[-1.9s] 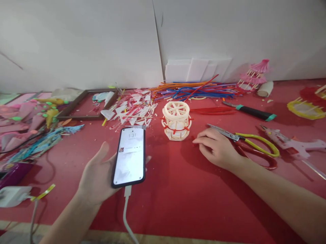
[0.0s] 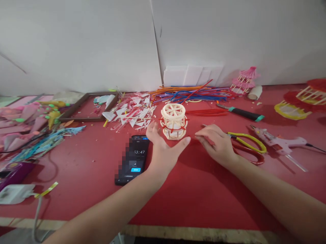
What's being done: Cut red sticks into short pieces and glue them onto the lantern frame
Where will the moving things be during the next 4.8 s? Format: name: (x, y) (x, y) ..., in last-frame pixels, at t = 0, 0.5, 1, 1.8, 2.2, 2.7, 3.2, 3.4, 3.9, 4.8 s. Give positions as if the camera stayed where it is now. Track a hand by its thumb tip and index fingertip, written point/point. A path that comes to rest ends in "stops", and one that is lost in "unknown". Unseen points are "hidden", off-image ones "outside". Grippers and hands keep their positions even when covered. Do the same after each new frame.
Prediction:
cream round lantern frame: (174, 121) (174, 121) (174, 121) (174, 121) (174, 120) (177, 127) stops
left hand: (187, 139)/(157, 123) (180, 153)/(167, 134) (133, 182)/(133, 167) (162, 159)/(152, 142) (179, 134)/(155, 114) (172, 141)/(158, 121) (136, 158)/(139, 143) (124, 165)/(129, 152) (127, 169)/(136, 156) (184, 146)/(155, 120)

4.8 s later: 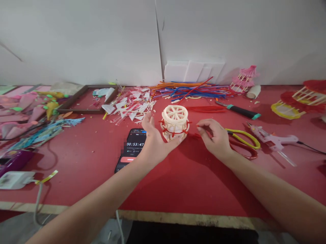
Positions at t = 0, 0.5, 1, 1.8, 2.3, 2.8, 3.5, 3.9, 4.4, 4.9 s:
short red stick piece: (197, 125) (200, 125) (194, 150) (192, 162) (191, 161) (195, 157) (195, 145) (189, 148) (185, 159) (185, 163)
left hand: (181, 139)/(154, 113) (183, 140)/(163, 116) (202, 161)/(197, 164) (191, 166)/(189, 169) (190, 165)/(186, 166) (191, 155)/(187, 163) (179, 143)/(156, 116) (179, 152)/(171, 139) (179, 159)/(180, 161) (180, 166)/(174, 171)
right hand: (200, 128)/(198, 127) (200, 130)/(201, 130) (202, 152)/(195, 152) (197, 163)/(193, 165) (200, 160)/(193, 166) (201, 156)/(200, 157) (201, 148)/(201, 148) (196, 150)/(194, 151) (191, 161)/(189, 157) (190, 166)/(186, 168)

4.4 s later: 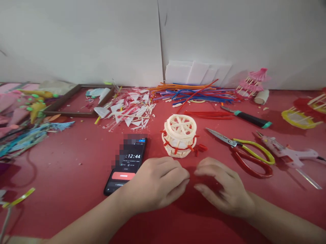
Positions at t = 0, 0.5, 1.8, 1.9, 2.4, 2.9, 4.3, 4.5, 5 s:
short red stick piece: (192, 180) (191, 185) (192, 179) (192, 178) (207, 150) (198, 149) (192, 149) stops
left hand: (184, 180)/(185, 182) (185, 187)/(177, 194) (184, 179)/(180, 185) (183, 179)/(180, 184) (179, 171)/(181, 175) (178, 165)/(187, 154) (180, 167)/(186, 152) stops
right hand: (198, 183)/(196, 178) (197, 189)/(193, 193) (200, 181)/(196, 178) (201, 180)/(197, 180) (213, 156)/(213, 158) (206, 151)/(203, 155) (200, 154)/(200, 161) (200, 154)/(200, 161) (198, 154)/(197, 156)

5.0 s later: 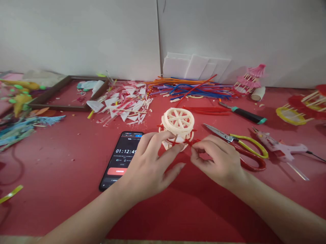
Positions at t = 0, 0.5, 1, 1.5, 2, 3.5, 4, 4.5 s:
left hand: (177, 161)/(183, 146) (178, 158)/(175, 140) (179, 161)/(180, 136) stops
right hand: (196, 149)/(194, 151) (198, 148)/(192, 146) (196, 150)/(191, 147) (197, 148)/(191, 147) (196, 149)/(189, 149) (199, 150)/(199, 148) (199, 150)/(198, 147) (194, 149)/(191, 145)

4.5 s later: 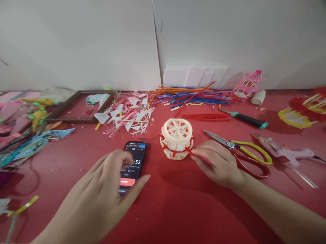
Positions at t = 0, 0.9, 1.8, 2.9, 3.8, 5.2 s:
pink hot glue gun: (284, 152) (284, 152) (284, 152) (284, 152) (284, 152) (314, 132)
right hand: (195, 157)/(192, 154) (197, 155)/(196, 161) (195, 157)/(191, 156) (200, 156)/(190, 154) (196, 158)/(191, 156) (301, 140)/(304, 127)

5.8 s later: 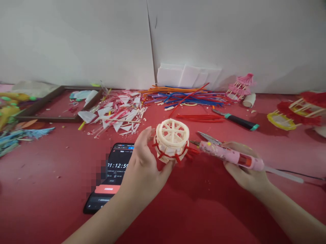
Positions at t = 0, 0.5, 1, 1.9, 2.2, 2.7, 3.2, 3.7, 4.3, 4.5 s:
pink hot glue gun: (231, 155) (232, 167) (229, 167) (229, 166) (231, 167) (233, 167) (236, 168) (238, 169) (257, 144) (256, 146)
right hand: (227, 159)/(223, 158) (226, 168)/(222, 167) (226, 168)/(225, 169) (227, 169)/(228, 170) (228, 168)/(227, 172) (230, 170)/(231, 173) (231, 171)/(233, 173) (233, 170)/(234, 170) (262, 141)/(254, 141) (254, 136)/(248, 135)

